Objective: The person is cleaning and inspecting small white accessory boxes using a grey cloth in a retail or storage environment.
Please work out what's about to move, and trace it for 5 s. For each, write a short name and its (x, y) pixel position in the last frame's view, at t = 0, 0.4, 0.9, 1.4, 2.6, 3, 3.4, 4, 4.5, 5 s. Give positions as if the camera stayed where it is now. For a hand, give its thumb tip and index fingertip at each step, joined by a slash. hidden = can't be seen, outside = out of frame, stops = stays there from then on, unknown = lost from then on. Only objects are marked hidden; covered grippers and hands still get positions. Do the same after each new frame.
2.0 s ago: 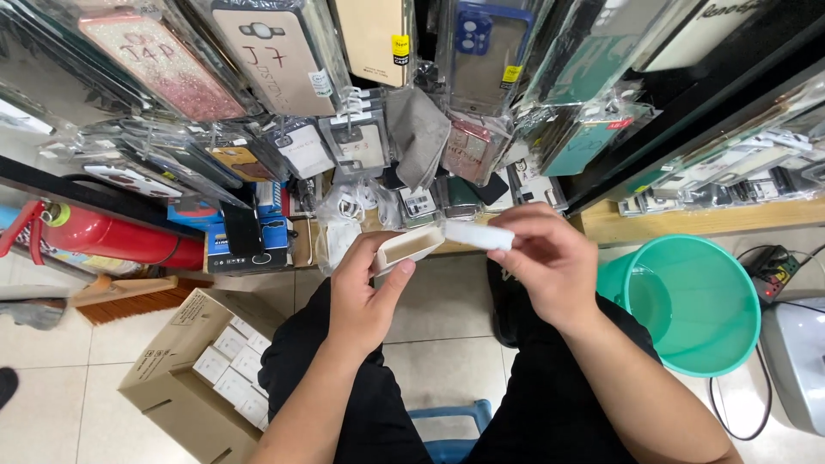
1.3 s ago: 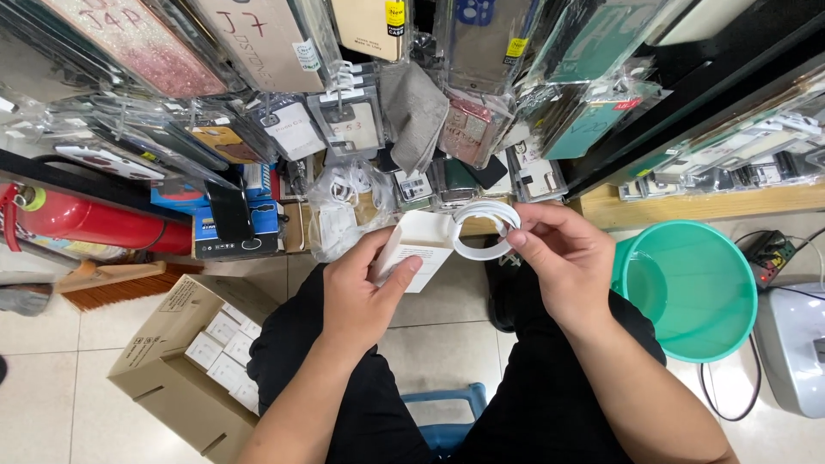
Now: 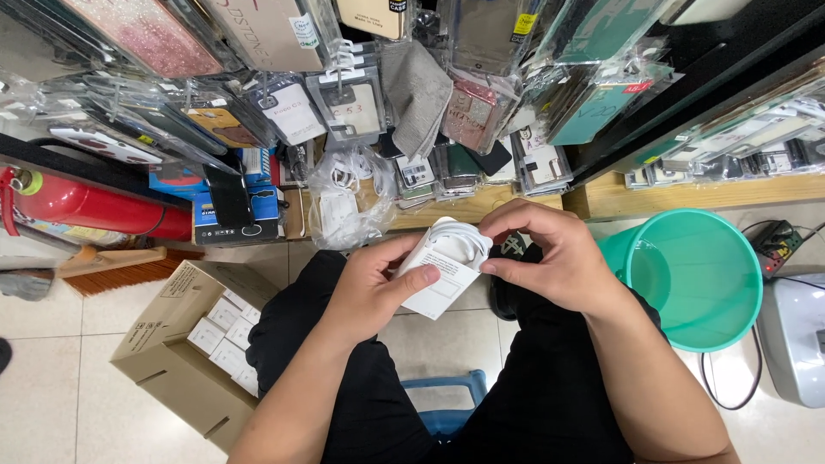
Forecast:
small white accessory box: (436, 278) (436, 268) (421, 254) (417, 257) (444, 252) (445, 258) (443, 260) (444, 266) (435, 262) (435, 251)
left hand: (438, 271)/(443, 244) (437, 269)/(438, 236) (436, 262)/(432, 235) (439, 262)/(436, 236) (443, 263)/(431, 238) (434, 266)/(402, 213) (431, 273)/(405, 224) (431, 276)/(411, 223) (428, 263)/(419, 205) (454, 281)/(422, 206)
right hand: (481, 262)/(483, 234) (479, 255)/(479, 235) (482, 238)/(477, 228) (482, 237)/(478, 229) (464, 256)/(458, 239) (464, 258)/(482, 240) (465, 274)/(482, 241) (479, 268)/(475, 249) (480, 268)/(462, 268) (472, 268)/(458, 271)

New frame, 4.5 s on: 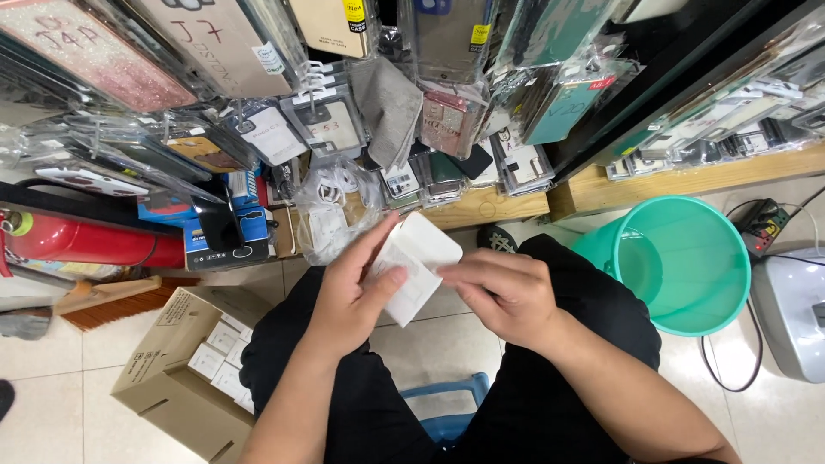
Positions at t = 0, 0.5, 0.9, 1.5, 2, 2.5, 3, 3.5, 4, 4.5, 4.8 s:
left hand: (405, 270)/(393, 215) (433, 286)/(394, 215) (424, 283)/(388, 211) (425, 279)/(393, 212) (422, 281)/(393, 219) (425, 273)/(388, 217) (425, 274)/(390, 222) (429, 278)/(389, 222) (425, 275)/(393, 217) stops

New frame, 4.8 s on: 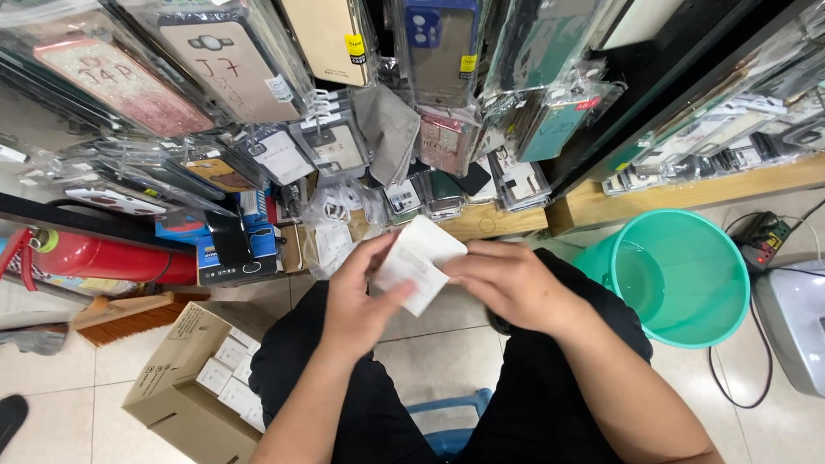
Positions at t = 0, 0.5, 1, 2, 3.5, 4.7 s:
left hand: (417, 284)/(395, 236) (413, 296)/(427, 245) (440, 296)/(407, 237) (439, 287)/(409, 237) (439, 296)/(403, 242) (433, 305)/(419, 250)
right hand: (451, 272)/(438, 281) (470, 242)/(474, 234) (446, 274)/(446, 265) (440, 286)/(444, 288) (435, 283)/(435, 287) (448, 278)/(440, 253)

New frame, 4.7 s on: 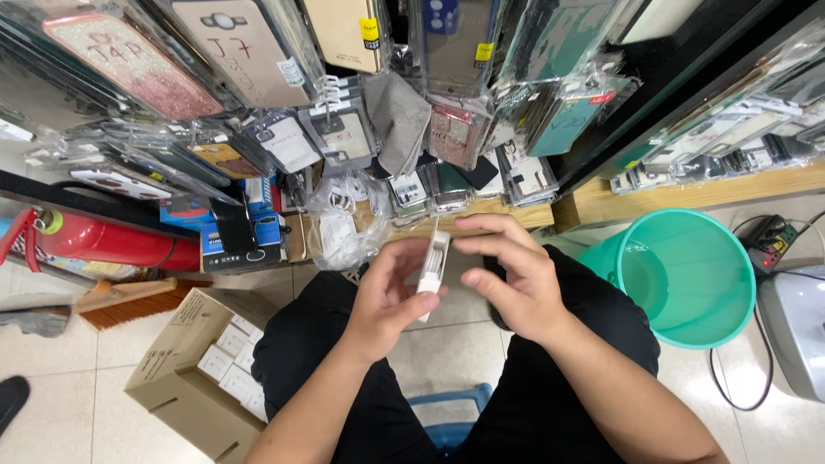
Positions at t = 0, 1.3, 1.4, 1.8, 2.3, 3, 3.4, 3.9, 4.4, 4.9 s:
small white accessory box: (433, 268) (440, 312) (441, 312) (445, 292) (444, 299) (418, 387) (418, 387) (401, 376) (337, 260) (400, 267)
left hand: (444, 298)/(431, 242) (421, 271)/(424, 270) (422, 273)/(426, 272) (435, 274)/(432, 269) (427, 264)/(432, 264) (347, 249)/(347, 254) (314, 271)/(321, 272) (310, 264)/(317, 266) (309, 269)/(301, 258) (432, 306)/(421, 233)
right hand: (461, 270)/(454, 245) (438, 281)/(437, 278) (439, 281)/(436, 282) (444, 273)/(441, 276) (447, 260)/(438, 265) (434, 232)/(441, 243) (441, 384)/(419, 381) (421, 382)/(411, 373) (416, 267)/(376, 269) (502, 257)/(418, 240)

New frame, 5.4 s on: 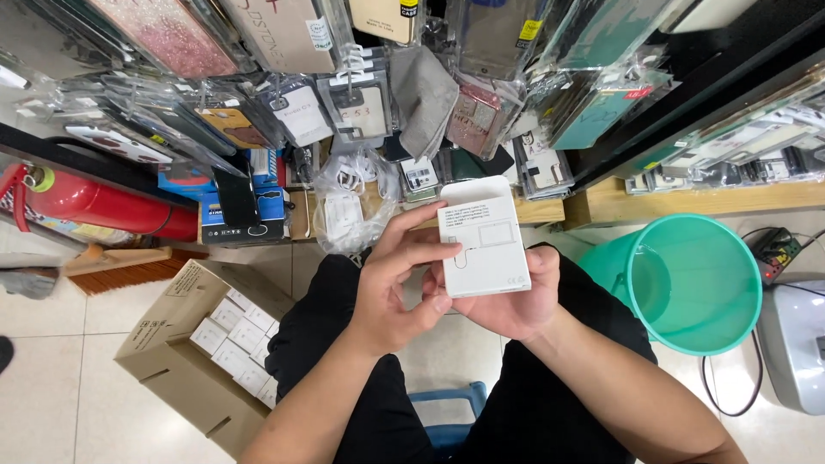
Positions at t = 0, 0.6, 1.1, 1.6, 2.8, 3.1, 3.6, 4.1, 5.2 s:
small white accessory box: (483, 241) (433, 253) (454, 248) (463, 249) (487, 270) (466, 270) (460, 313) (457, 333) (459, 307)
left hand: (453, 297)/(456, 250) (429, 279)/(417, 235) (444, 284)/(431, 242) (440, 284)/(428, 250) (449, 284)/(436, 230) (426, 279)/(411, 230) (436, 271)/(433, 260) (442, 281)/(450, 279) (449, 284)/(447, 276)
right hand: (534, 256)/(454, 223) (476, 267)/(478, 235) (482, 269)/(488, 250) (470, 281)/(480, 260) (497, 242)/(487, 242) (521, 224)/(509, 243) (457, 280)/(455, 257) (458, 283)/(456, 281) (457, 283)/(455, 280)

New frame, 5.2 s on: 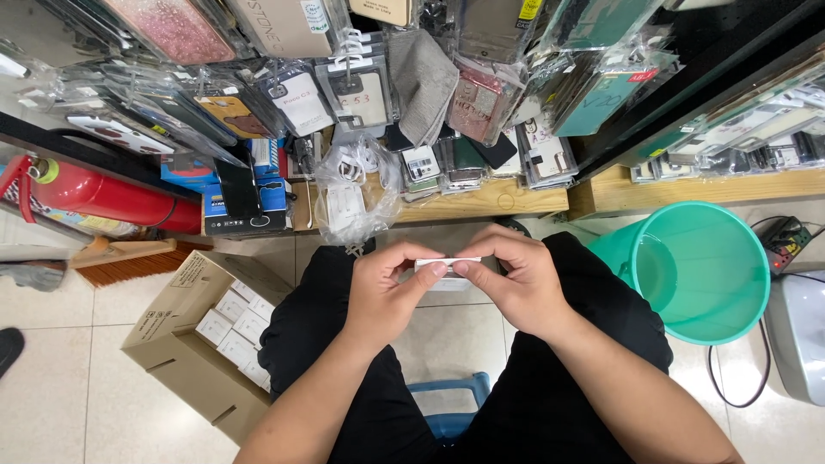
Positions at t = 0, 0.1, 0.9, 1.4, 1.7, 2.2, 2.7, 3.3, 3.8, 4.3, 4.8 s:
left hand: (446, 266)/(445, 258) (442, 266)/(443, 262) (444, 267)/(448, 264) (435, 263)/(437, 258) (430, 258)/(433, 254) (455, 285)/(445, 250) (445, 273)/(440, 254) (444, 272)/(423, 231) (445, 274)/(425, 242) (443, 272)/(428, 242) (433, 285)/(456, 251)
right hand: (454, 264)/(452, 262) (454, 267)/(450, 265) (455, 270)/(451, 268) (461, 261)/(458, 261) (462, 263)/(461, 259) (482, 244)/(478, 238) (469, 258)/(468, 237) (475, 253)/(470, 240) (466, 272)/(464, 239) (465, 268)/(459, 247) (482, 271)/(476, 250)

